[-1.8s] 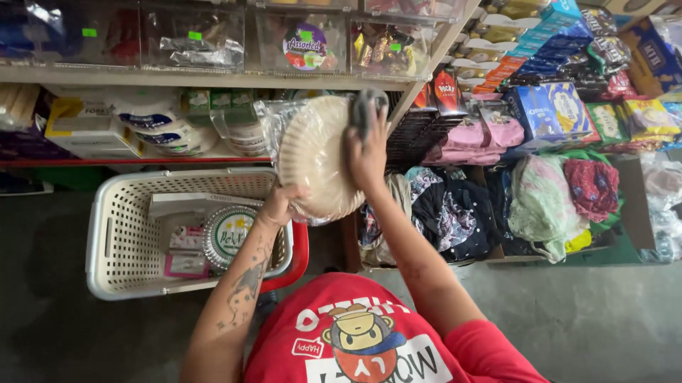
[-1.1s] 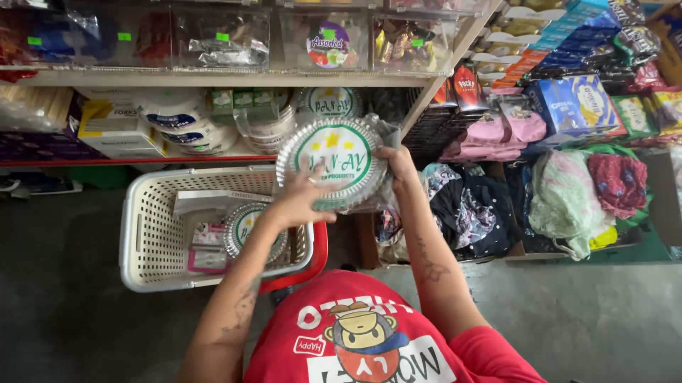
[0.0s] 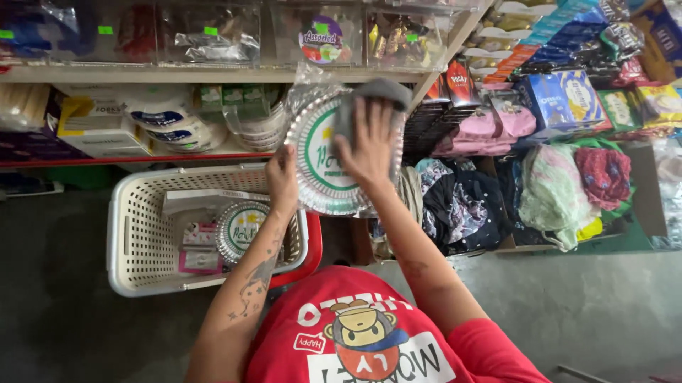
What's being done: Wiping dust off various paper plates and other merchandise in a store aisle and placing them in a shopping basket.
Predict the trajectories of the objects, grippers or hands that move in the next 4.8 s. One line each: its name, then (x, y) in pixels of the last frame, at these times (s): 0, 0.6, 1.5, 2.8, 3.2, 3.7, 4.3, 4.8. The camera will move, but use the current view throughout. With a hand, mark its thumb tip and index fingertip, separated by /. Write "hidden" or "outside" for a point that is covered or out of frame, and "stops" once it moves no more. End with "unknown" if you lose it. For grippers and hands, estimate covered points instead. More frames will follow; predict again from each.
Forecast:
gray dusting cloth: (375, 101) (318, 118) (308, 132) hidden (422, 144) (458, 143) (341, 159) (379, 240)
wrapped pack of silver paper plates: (341, 151) (349, 150) (331, 150) (372, 160) (368, 161) (409, 163) (353, 137) (331, 184)
left hand: (291, 145)/(301, 158) (290, 147)/(301, 157) (269, 144)/(282, 148) (329, 149)/(324, 155) (327, 158)/(319, 157) (362, 147)/(356, 141) (296, 134)/(302, 137) (295, 159)/(292, 176)
right hand: (336, 140)/(350, 106) (297, 156)/(302, 119) (285, 174)/(286, 139) (400, 158)/(381, 152) (402, 154)/(407, 142) (444, 140)/(444, 147) (334, 188)/(329, 170) (370, 214)/(372, 209)

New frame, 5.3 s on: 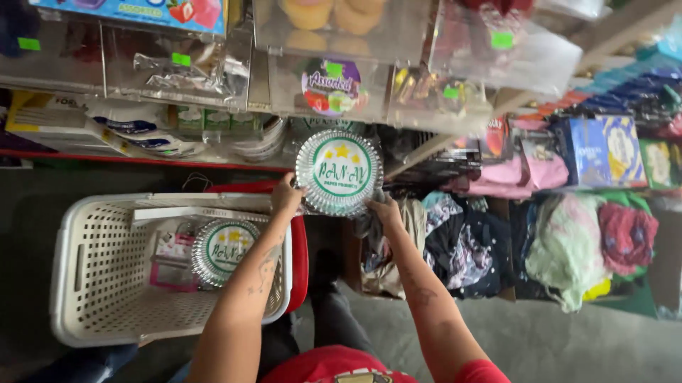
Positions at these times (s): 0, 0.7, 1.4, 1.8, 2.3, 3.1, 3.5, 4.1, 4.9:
gray dusting cloth: (370, 216) (364, 171) (271, 266) (275, 266) (250, 252) (300, 172) (352, 124) (346, 174) (424, 182)
wrapped pack of silver paper plates: (339, 172) (327, 158) (323, 119) (323, 119) (323, 119) hidden hidden hidden hidden
wrapped pack of silver paper plates: (227, 251) (227, 251) (233, 253) (237, 257) (231, 259) (222, 162) (297, 199) (399, 190) (440, 181)
left hand: (307, 189)/(295, 177) (301, 147)/(295, 143) (206, 255)/(199, 257) (203, 273)/(190, 275) (215, 273)/(201, 271) (118, 193)/(145, 185) (205, 208)/(232, 214) (298, 202)/(316, 206) (371, 206)/(371, 197)
right hand: (363, 202)/(370, 197) (381, 149)/(379, 146) (249, 253)/(254, 239) (260, 250)/(270, 236) (249, 259)/(249, 249) (301, 187)/(302, 155) (263, 174)/(308, 133) (307, 215)/(316, 175) (385, 229)/(407, 198)

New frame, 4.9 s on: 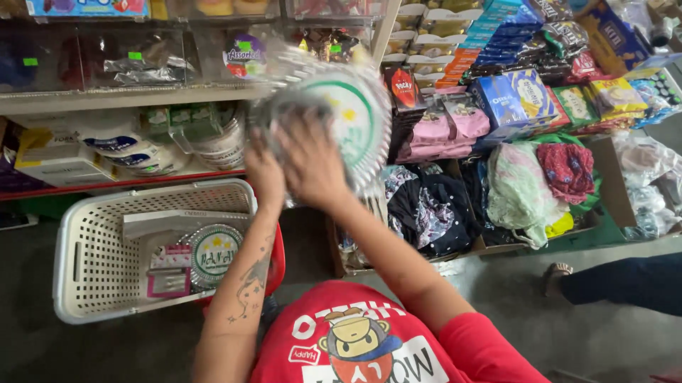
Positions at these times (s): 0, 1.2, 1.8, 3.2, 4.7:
gray dusting cloth: (293, 113) (256, 112) (189, 129) (233, 162) (172, 156)
wrapped pack of silver paper plates: (330, 126) (207, 179) (256, 174) (207, 167) (159, 192)
left hand: (260, 139)/(270, 140) (230, 217)/(223, 187) (242, 216)/(244, 201) (153, 170)/(176, 168) (98, 184)/(132, 193)
right hand: (280, 158)/(278, 122) (244, 144)/(247, 107) (177, 174)/(177, 126) (226, 195)/(220, 167) (157, 196)/(154, 160)

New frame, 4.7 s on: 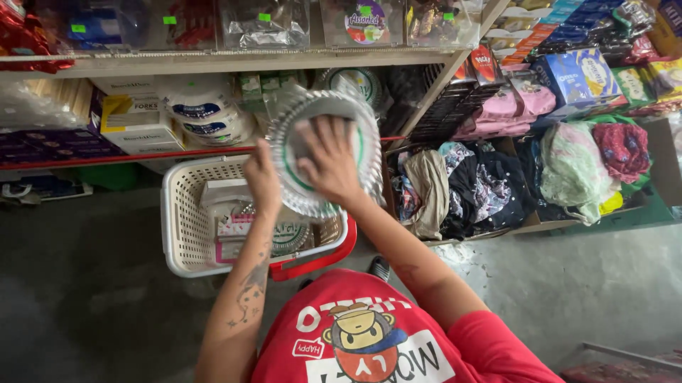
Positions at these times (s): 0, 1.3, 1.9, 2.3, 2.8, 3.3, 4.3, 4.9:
gray dusting cloth: (320, 122) (415, 150) (389, 132) (383, 116) (334, 243) (332, 244) (308, 121) (350, 54)
wrapped pack of silver paper plates: (325, 154) (378, 132) (366, 113) (349, 86) stops
wrapped pack of silver paper plates: (283, 232) (283, 232) (283, 232) (283, 232) (299, 231) (301, 225) (279, 138) (315, 121)
left hand: (261, 145)/(280, 157) (359, 156)/(338, 148) (336, 108)/(333, 102) (346, 145)/(341, 145) (271, 243)/(269, 248) (281, 240)/(275, 240) (262, 178)/(254, 148) (298, 165)/(283, 138)
right hand: (300, 161)/(305, 126) (407, 161)/(411, 151) (385, 111)/(389, 115) (380, 127)/(384, 114) (324, 222)/(329, 211) (320, 230)/(338, 222) (309, 161)/(307, 130) (337, 85)/(345, 62)

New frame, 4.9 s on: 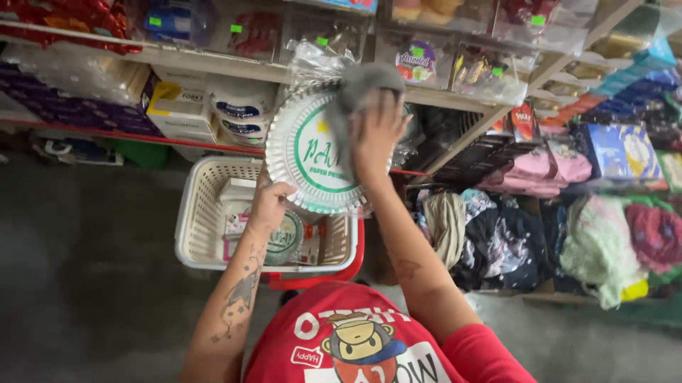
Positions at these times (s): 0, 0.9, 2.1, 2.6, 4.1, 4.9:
gray dusting cloth: (368, 94) (377, 108) (365, 151) (363, 137) (330, 138) (302, 139)
wrapped pack of silver paper plates: (323, 149) (340, 151) (314, 142) (363, 171) (360, 139) (327, 137)
left hand: (298, 187)/(290, 159) (284, 158)/(298, 155) (327, 213)/(311, 148) (352, 201)/(348, 171) (297, 139)/(310, 147) (264, 133)/(280, 140)
right hand: (351, 119)/(362, 100) (359, 144)/(372, 108) (357, 128)/(362, 113) (361, 146)/(359, 117) (324, 173)/(321, 148) (294, 161)/(298, 133)

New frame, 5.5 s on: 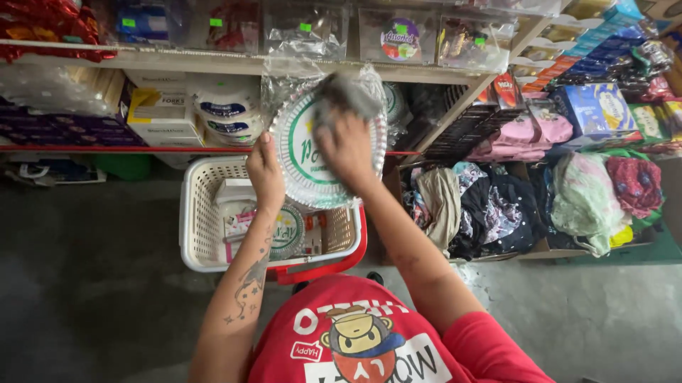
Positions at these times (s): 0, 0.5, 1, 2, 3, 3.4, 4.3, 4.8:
gray dusting cloth: (346, 99) (369, 111) (345, 147) (416, 97) (355, 195) (400, 214) (403, 155) (346, 198)
wrapped pack of silver paper plates: (323, 144) (315, 135) (357, 182) (385, 140) (303, 152) (374, 155) (383, 113) (377, 103)
left hand: (268, 141)/(282, 145) (255, 136)/(276, 139) (317, 153)/(308, 146) (333, 139)/(339, 140) (254, 165)/(265, 166) (349, 163)/(323, 160) (364, 126)/(348, 121) (271, 209)/(269, 212)
right hand: (314, 139)/(323, 122) (337, 139)/(349, 119) (334, 110)/(344, 115) (373, 125)/(390, 91) (342, 164)/(352, 154) (397, 194)/(400, 188) (405, 132)/(409, 137) (336, 189)/(342, 176)

